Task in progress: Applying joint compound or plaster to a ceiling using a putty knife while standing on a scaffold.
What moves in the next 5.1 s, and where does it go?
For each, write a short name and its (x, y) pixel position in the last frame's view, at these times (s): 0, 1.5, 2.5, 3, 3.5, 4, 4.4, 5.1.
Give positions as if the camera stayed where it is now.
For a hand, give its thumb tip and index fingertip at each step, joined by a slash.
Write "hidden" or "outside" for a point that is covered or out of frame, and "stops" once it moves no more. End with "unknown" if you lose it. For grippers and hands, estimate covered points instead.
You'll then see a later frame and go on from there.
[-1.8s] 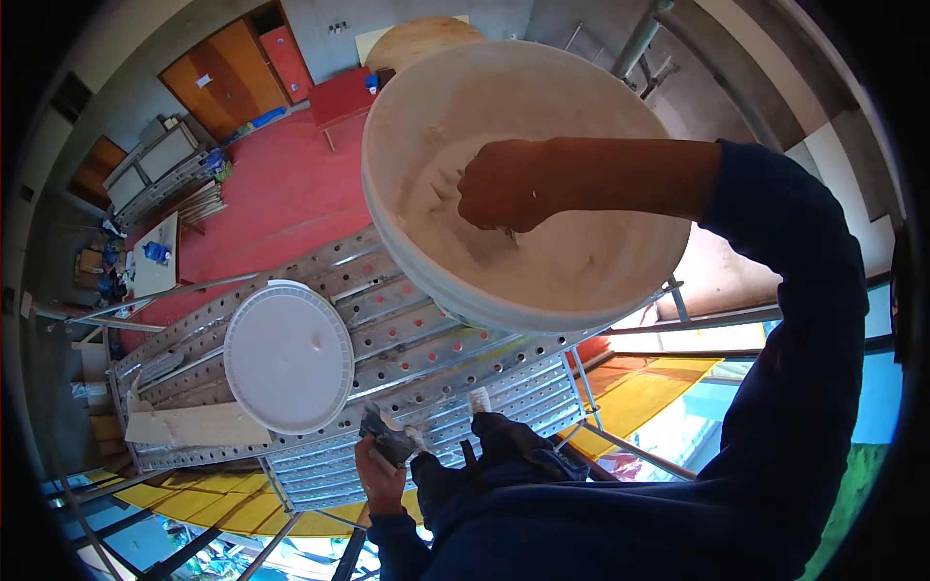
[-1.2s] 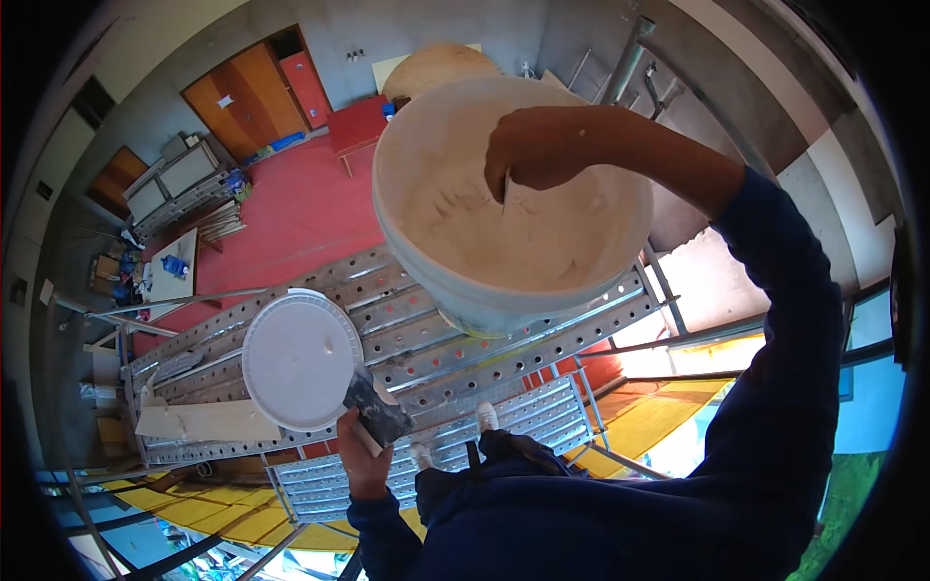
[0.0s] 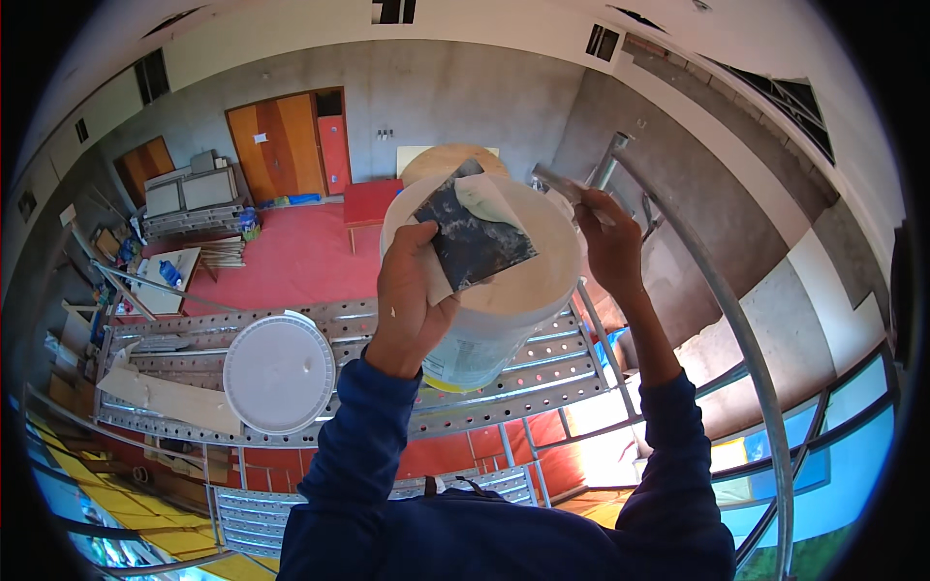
dark metal putty scraper: (471, 235) (354, 303) (445, 261) (509, 236) (438, 281) (351, 347) (321, 405) (368, 430)
dark metal putty scraper: (568, 190) (491, 251) (576, 206) (582, 241) (569, 227) (461, 322) (389, 433) (430, 494)
left hand: (429, 216)/(450, 199) (315, 299)/(330, 281) (404, 250)/(424, 236) (466, 222)/(491, 204) (388, 265)/(413, 248) (311, 326)/(339, 316) (286, 384)/(310, 376) (347, 416)/(369, 391)
right hand: (578, 204)/(569, 183) (514, 236)/(494, 241) (581, 218)/(582, 196) (583, 240)/(571, 211) (585, 244)/(584, 220) (475, 345)/(472, 317) (386, 447)/(397, 435) (441, 508)/(450, 491)

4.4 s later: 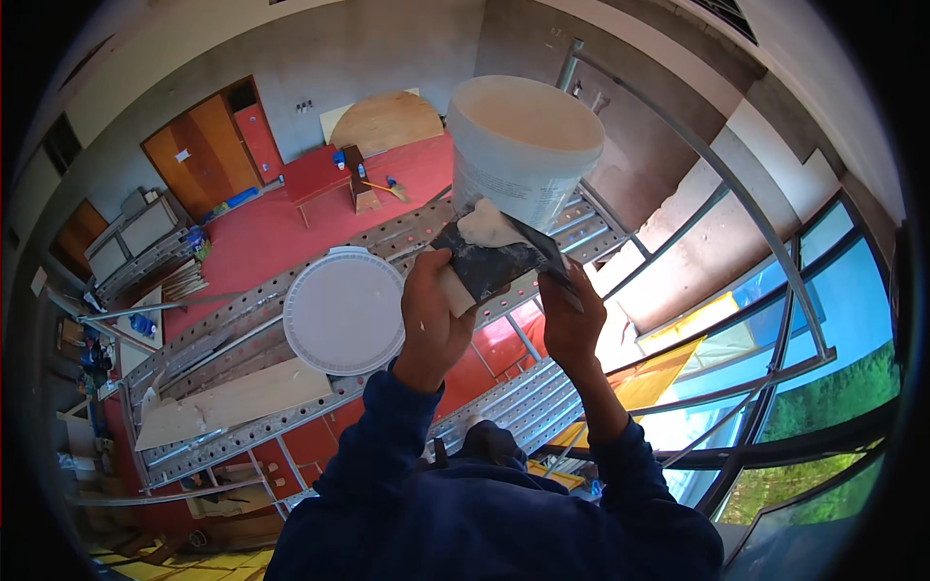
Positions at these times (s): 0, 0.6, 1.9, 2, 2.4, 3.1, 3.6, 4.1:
dark metal putty scraper: (482, 254) (518, 270) (449, 375) (437, 383) (540, 365) (553, 376) (559, 400) (472, 313)
dark metal putty scraper: (543, 257) (566, 326) (501, 400) (500, 407) (598, 443) (563, 471) (573, 429) hidden
left hand: (441, 250)/(458, 237) (501, 261)/(506, 237) (406, 352)/(448, 342) (414, 355)/(462, 346) (510, 329)/(552, 333) (510, 349)/(540, 335) (547, 413)/(582, 386) (474, 313)/(481, 302)
right hand: (546, 271)/(550, 256) (583, 331)/(578, 318) (498, 412)/(503, 382) (504, 426)/(517, 401) (603, 460)/(611, 432) (569, 496)/(588, 465) (597, 439)/(589, 413) unknown

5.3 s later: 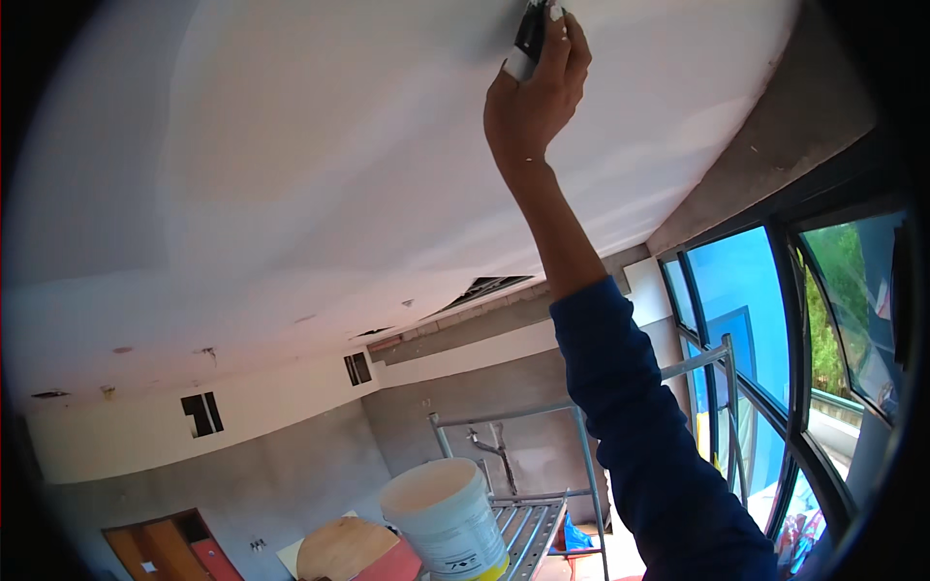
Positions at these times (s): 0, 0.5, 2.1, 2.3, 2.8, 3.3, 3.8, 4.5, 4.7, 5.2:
dark metal putty scraper: hidden hidden (376, 496) (354, 516) (361, 536) (360, 546) (354, 564) (404, 513) (391, 526) (356, 566)
dark metal putty scraper: (530, 36) (336, 205) outside outside (546, 63) (546, 6) (435, 144) (618, 29) (743, 19) outside
left hand: outside/(406, 580) outside (360, 501)/(361, 481) (325, 512)/(339, 491) (328, 535)/(346, 512) (324, 542)/(340, 529) (323, 570)/(338, 559) (390, 524)/(391, 502) (395, 547)/(372, 528) (373, 567)/(341, 549)
right hand: (532, 46)/(559, 5) (334, 221)/(327, 193) (707, 4)/outside (622, 14)/outside (542, 97)/(556, 37) (539, 32)/outside (448, 173)/(448, 111) (623, 55)/(645, 7) (722, 38)/(739, 4) (723, 1)/outside

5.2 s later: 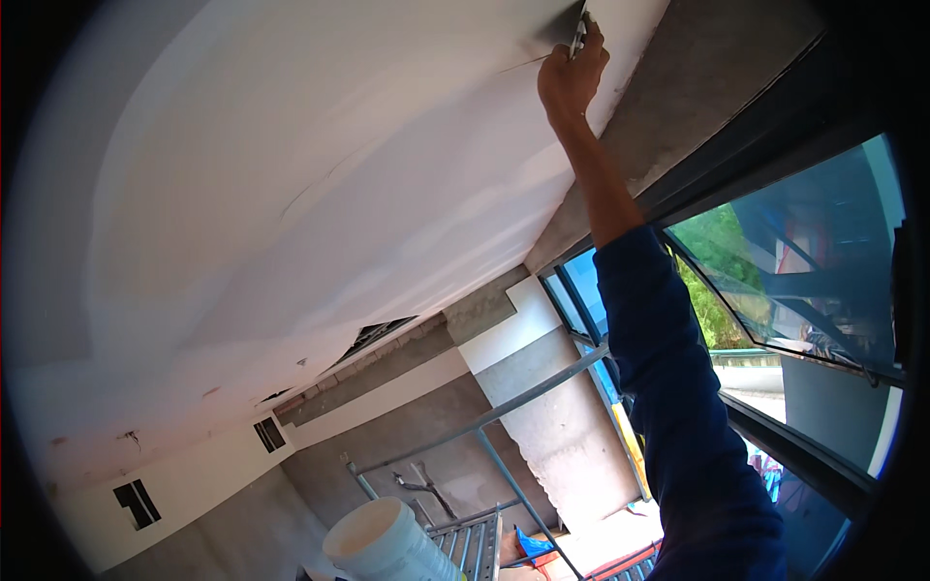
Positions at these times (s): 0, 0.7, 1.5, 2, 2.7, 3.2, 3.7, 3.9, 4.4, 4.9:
dark metal putty scraper: (580, 32) (219, 268) (530, 508) (640, 548) (673, 547) (678, 546) (681, 547) (678, 546) (675, 546) (670, 549)
right hand: (562, 46)/(588, 18) (218, 292)/(215, 255) (580, 528)/(567, 520) (648, 544)/(637, 541) (681, 544)/(672, 541) (686, 541)/(676, 542) (688, 543)/(679, 541) (686, 543)/(676, 542) (682, 542)/(673, 542) (678, 545)/(669, 544)

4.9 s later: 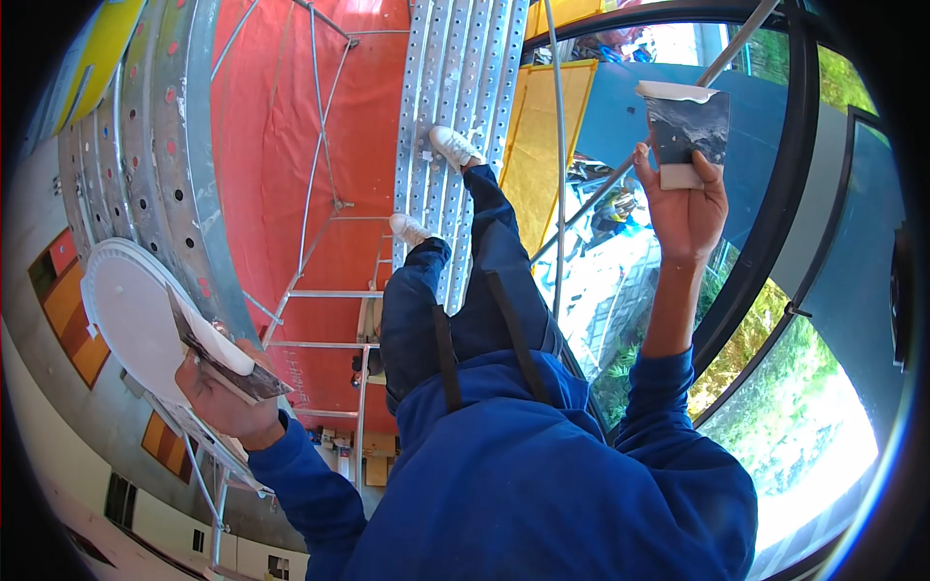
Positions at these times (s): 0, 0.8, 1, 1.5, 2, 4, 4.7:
dark metal putty scraper: (224, 357) (316, 258) (332, 285) (267, 492) (292, 454) (181, 479) outside
dark metal putty scraper: (686, 132) (594, 141) (568, 278) outside (398, 378) (606, 342) (498, 304)
left hand: (181, 349)/(193, 307) (242, 263)/(268, 217) (247, 301)/(277, 248) (208, 490)/(219, 494) (235, 451)/(259, 448) (157, 500)/(144, 478) outside
right hand: (702, 152)/(693, 124) (614, 186)/(589, 98) (583, 346)/(563, 215) (441, 553)/outside (469, 357)/(391, 410) (619, 366)/(640, 320) (502, 354)/(489, 281)

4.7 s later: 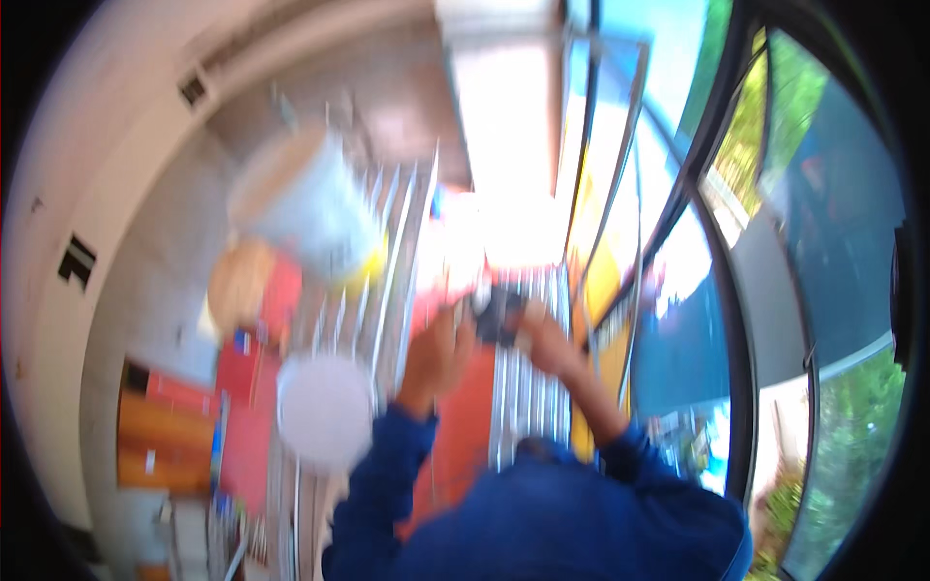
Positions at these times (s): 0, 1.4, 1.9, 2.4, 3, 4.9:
dark metal putty scraper: (461, 315) hidden hidden hidden hidden (243, 214)
left hand: (462, 321)/(461, 301) (329, 326)/(331, 317) (328, 334)/(323, 325) (321, 406)/(324, 402) (331, 388)/(330, 382) (250, 253)/(209, 226)

